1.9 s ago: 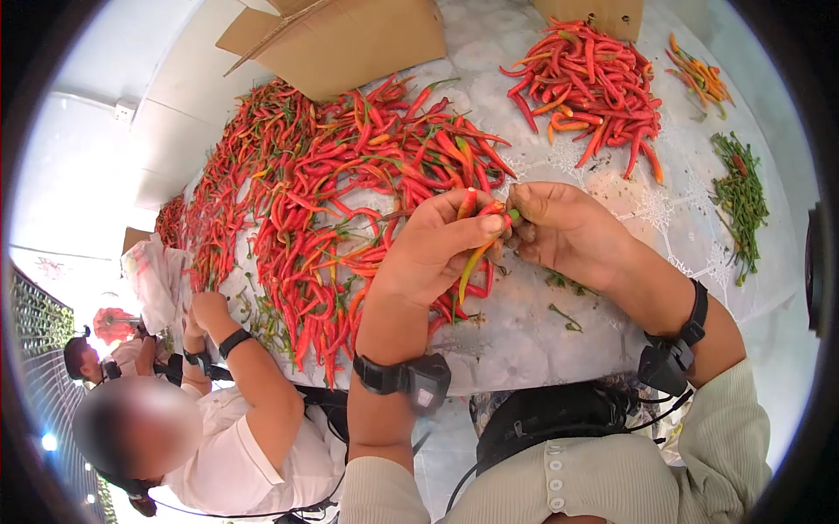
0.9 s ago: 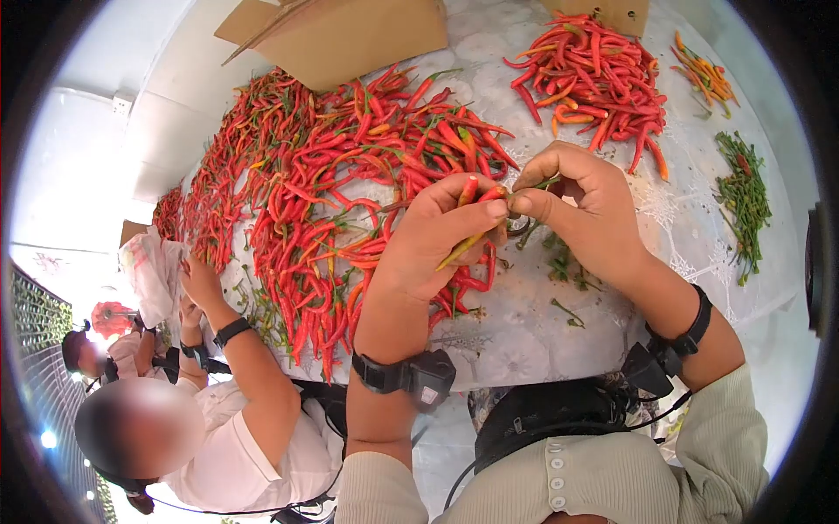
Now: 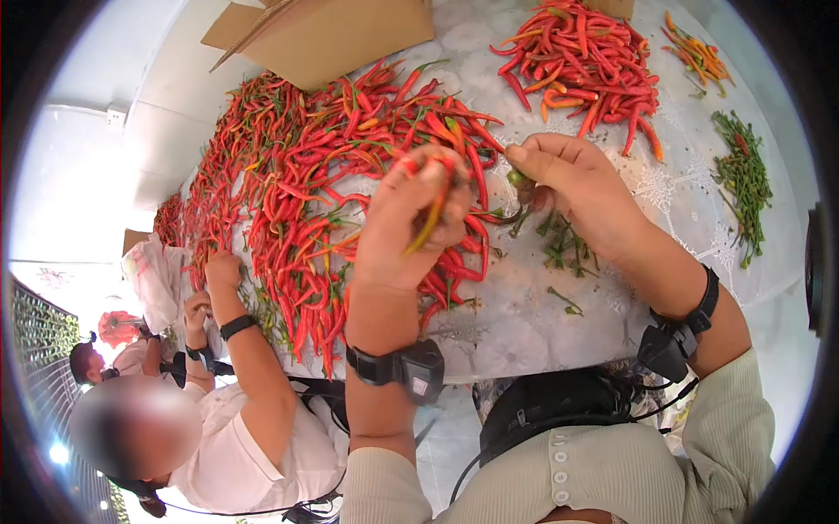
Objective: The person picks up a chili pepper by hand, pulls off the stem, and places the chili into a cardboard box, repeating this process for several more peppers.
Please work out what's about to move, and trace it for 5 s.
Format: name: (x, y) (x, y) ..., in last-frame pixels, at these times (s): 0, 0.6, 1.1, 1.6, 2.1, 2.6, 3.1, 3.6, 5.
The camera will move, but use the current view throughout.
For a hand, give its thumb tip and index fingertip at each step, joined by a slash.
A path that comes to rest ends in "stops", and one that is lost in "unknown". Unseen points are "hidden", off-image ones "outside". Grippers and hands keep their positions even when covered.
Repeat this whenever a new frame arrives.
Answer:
bunch of red chilies: (417, 173) (375, 165) (390, 163) (431, 177) (445, 195) (446, 203) (440, 200) (393, 187) (368, 189)
slender red chili: hidden (469, 222) (490, 218) (501, 208) (475, 237) (465, 249) (459, 249) (405, 200) hidden
left hand: (433, 166)/(452, 161) (395, 155)/(389, 153) (413, 153)/(415, 149) (473, 173)/(459, 161) (485, 190)/(484, 174) (485, 210)/(491, 193) (472, 205)/(487, 194) (401, 154)/(413, 144) (339, 152)/(347, 141)
right hand: (512, 149)/(517, 182) (500, 241)/(490, 210) (506, 224)/(508, 212) (495, 184)/(493, 176) (504, 176)/(497, 172) (505, 186)/(496, 193) (509, 173)/(501, 194) (508, 222)/(520, 207) (483, 270)/(471, 253)

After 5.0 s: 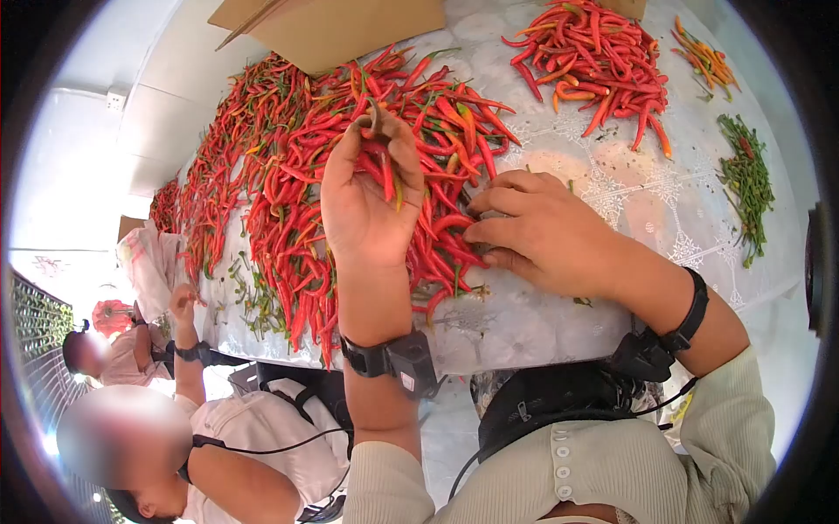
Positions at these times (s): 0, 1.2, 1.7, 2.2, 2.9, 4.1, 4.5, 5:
bunch of red chilies: (380, 168) (429, 160) (443, 167) (358, 155) (334, 161) (422, 157) (392, 156) (370, 175)
curved red chili: (455, 224) (490, 190) (499, 211) hidden hidden hidden hidden hidden
small red chili: hidden hidden hidden hidden hidden (497, 166) (408, 164) hidden
left hand: (351, 128)/(361, 117) (477, 151)/(469, 150) (490, 163)/(486, 157) (384, 123)/(383, 119) (354, 130)/(350, 133) (471, 158)/(450, 125) (398, 142)/(413, 123) (350, 135)/(361, 124)
right hand: (495, 256)/(483, 239) (515, 175)/(514, 155) (520, 185)/(524, 158) unknown

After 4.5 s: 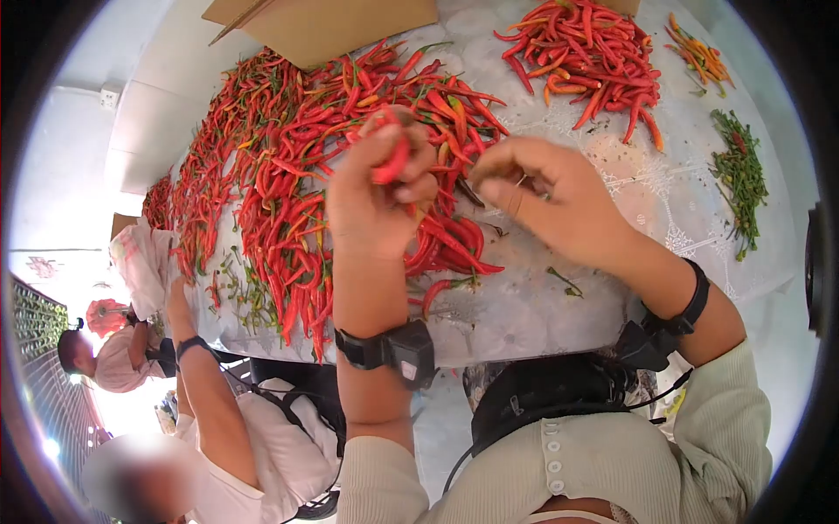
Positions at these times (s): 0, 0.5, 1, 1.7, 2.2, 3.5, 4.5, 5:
bunch of red chilies: (381, 147) (360, 166) (390, 145) (338, 146) (325, 150) (343, 166) (382, 142) (424, 154)
thick red chili: hidden (442, 202) (480, 155) (545, 47) hidden hidden hidden hidden
long thin dark red chili: hidden hidden hidden hidden hidden (426, 165) (436, 176) (457, 208)
left hand: (388, 133)/(403, 114) (341, 126)/(351, 116) (429, 142)/(431, 123) (376, 135)/(368, 120) (359, 131)/(350, 127) (322, 123)/(333, 125) (409, 118)/(411, 121) (459, 148)/(466, 144)
right hand: (489, 196)/(486, 183) (482, 224)/(480, 211) (502, 176)/(504, 147) (572, 95)/(570, 67) unknown

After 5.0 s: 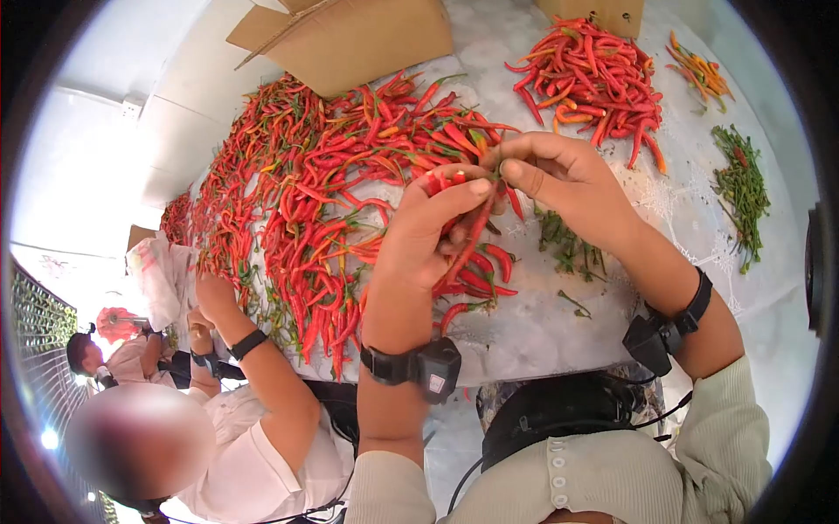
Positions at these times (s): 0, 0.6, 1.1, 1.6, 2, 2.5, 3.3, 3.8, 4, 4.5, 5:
bunch of red chilies: (443, 186) (444, 191) (446, 187) (436, 186) (420, 180) (388, 185) (373, 195) (387, 174) (401, 176) (423, 181) (441, 187)
long thin dark red chili: (473, 236) (470, 242) (473, 237) (470, 224) (487, 175) hidden hidden hidden hidden hidden hidden
orange-red chili: hidden hidden hidden hidden hidden hidden hidden (466, 154) (459, 163) (459, 206) (469, 228)
left hand: (475, 181)/(481, 177) (485, 192)/(487, 184) (487, 189)/(485, 179) (476, 185)/(473, 180) (453, 173)/(451, 176) (411, 158)/(406, 166) (368, 157)/(364, 170) (418, 156)/(418, 160) (435, 157)/(435, 160) (461, 175)/(468, 162) (491, 187)/(483, 169)
right hand: (506, 169)/(495, 162) (511, 184)/(512, 181) (528, 178)/(530, 165) (508, 194)/(510, 182) (537, 143)/(534, 130) unknown

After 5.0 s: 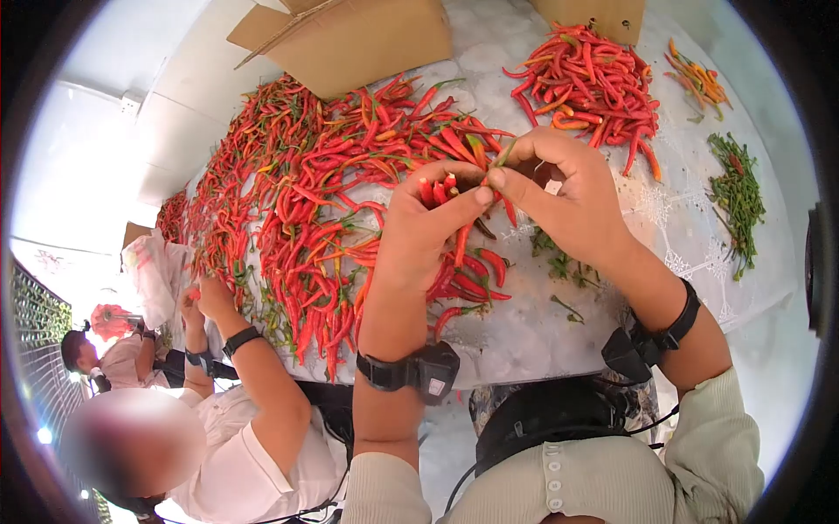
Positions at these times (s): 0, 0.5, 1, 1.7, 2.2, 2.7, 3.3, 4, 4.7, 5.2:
bunch of red chilies: (438, 193) (440, 195) (400, 188) (402, 180) (410, 178) (425, 191) (448, 194) stops
orange-red chili: (464, 233) (469, 231) (393, 193) (414, 171) (424, 166) (440, 177) (467, 189) stops
straight red chili: hidden hidden (502, 191) (515, 193) (502, 146) (473, 211) (482, 231) stops
left hand: (487, 193)/(479, 175) (484, 201)/(482, 181) (384, 158)/(405, 148) (429, 167)/(417, 169) (439, 166)/(432, 165) (452, 175)/(467, 168) (483, 194)/(485, 186) (485, 193)/(488, 188) stops
right hand: (501, 176)/(508, 173) (503, 165)/(504, 177) (540, 193)/(541, 184) (519, 206)/(526, 189) (515, 181)/(513, 161) (507, 154)/(498, 152) (499, 177)/(497, 180) (508, 183)/(521, 171) stops

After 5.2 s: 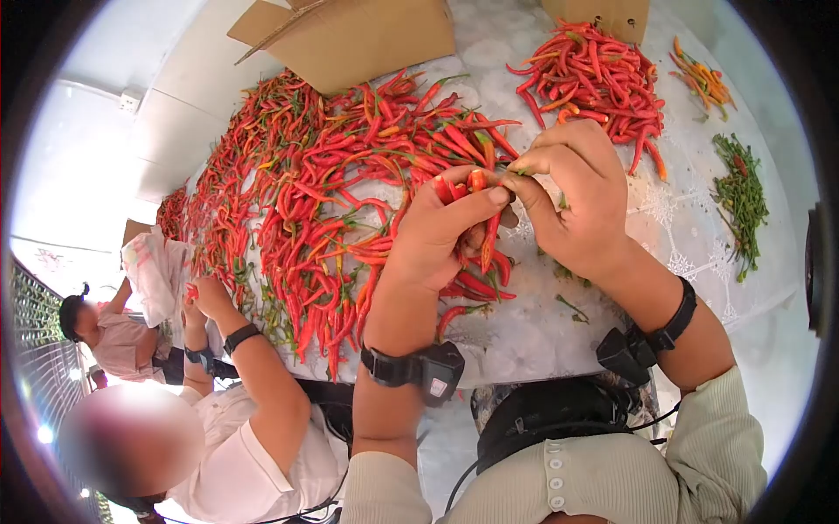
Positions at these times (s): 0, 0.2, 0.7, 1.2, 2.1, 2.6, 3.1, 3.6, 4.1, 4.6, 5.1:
bunch of red chilies: (458, 189) (453, 190) (405, 195) (397, 192) (453, 194) (453, 196) (400, 201) (405, 197) (433, 189) (409, 198) (411, 196)
straight red chili: (492, 229) (489, 229) (403, 192) (388, 190) hidden hidden hidden hidden hidden hidden hidden
plump red chili: hidden hidden (484, 210) (476, 177) (493, 181) (487, 187) (394, 196) (400, 194) (436, 171) hidden hidden
dark green-brown chili: (481, 222) (481, 222) (481, 222) (481, 222) hidden hidden (472, 211) (485, 178) (466, 162) (419, 178) (415, 179)
left hand: (498, 191)/(499, 184) (492, 188)/(492, 178) (376, 154)/(406, 149) (378, 158)/(392, 147) (479, 187)/(477, 165) (476, 193)/(482, 169) (384, 156)/(399, 152) (405, 162)/(408, 161) (455, 171)/(453, 157) (398, 158)/(419, 147) (400, 161)/(411, 150)
right hand: (519, 177)/(533, 169) (536, 152)/(549, 145) (515, 201)/(515, 186) (509, 159)/(507, 149) (518, 151)/(499, 146) (510, 171)/(491, 150) (504, 245)/(489, 230) (513, 196)/(514, 184) (498, 202)/(495, 181) (493, 246)/(493, 225) (510, 260)/(513, 252)

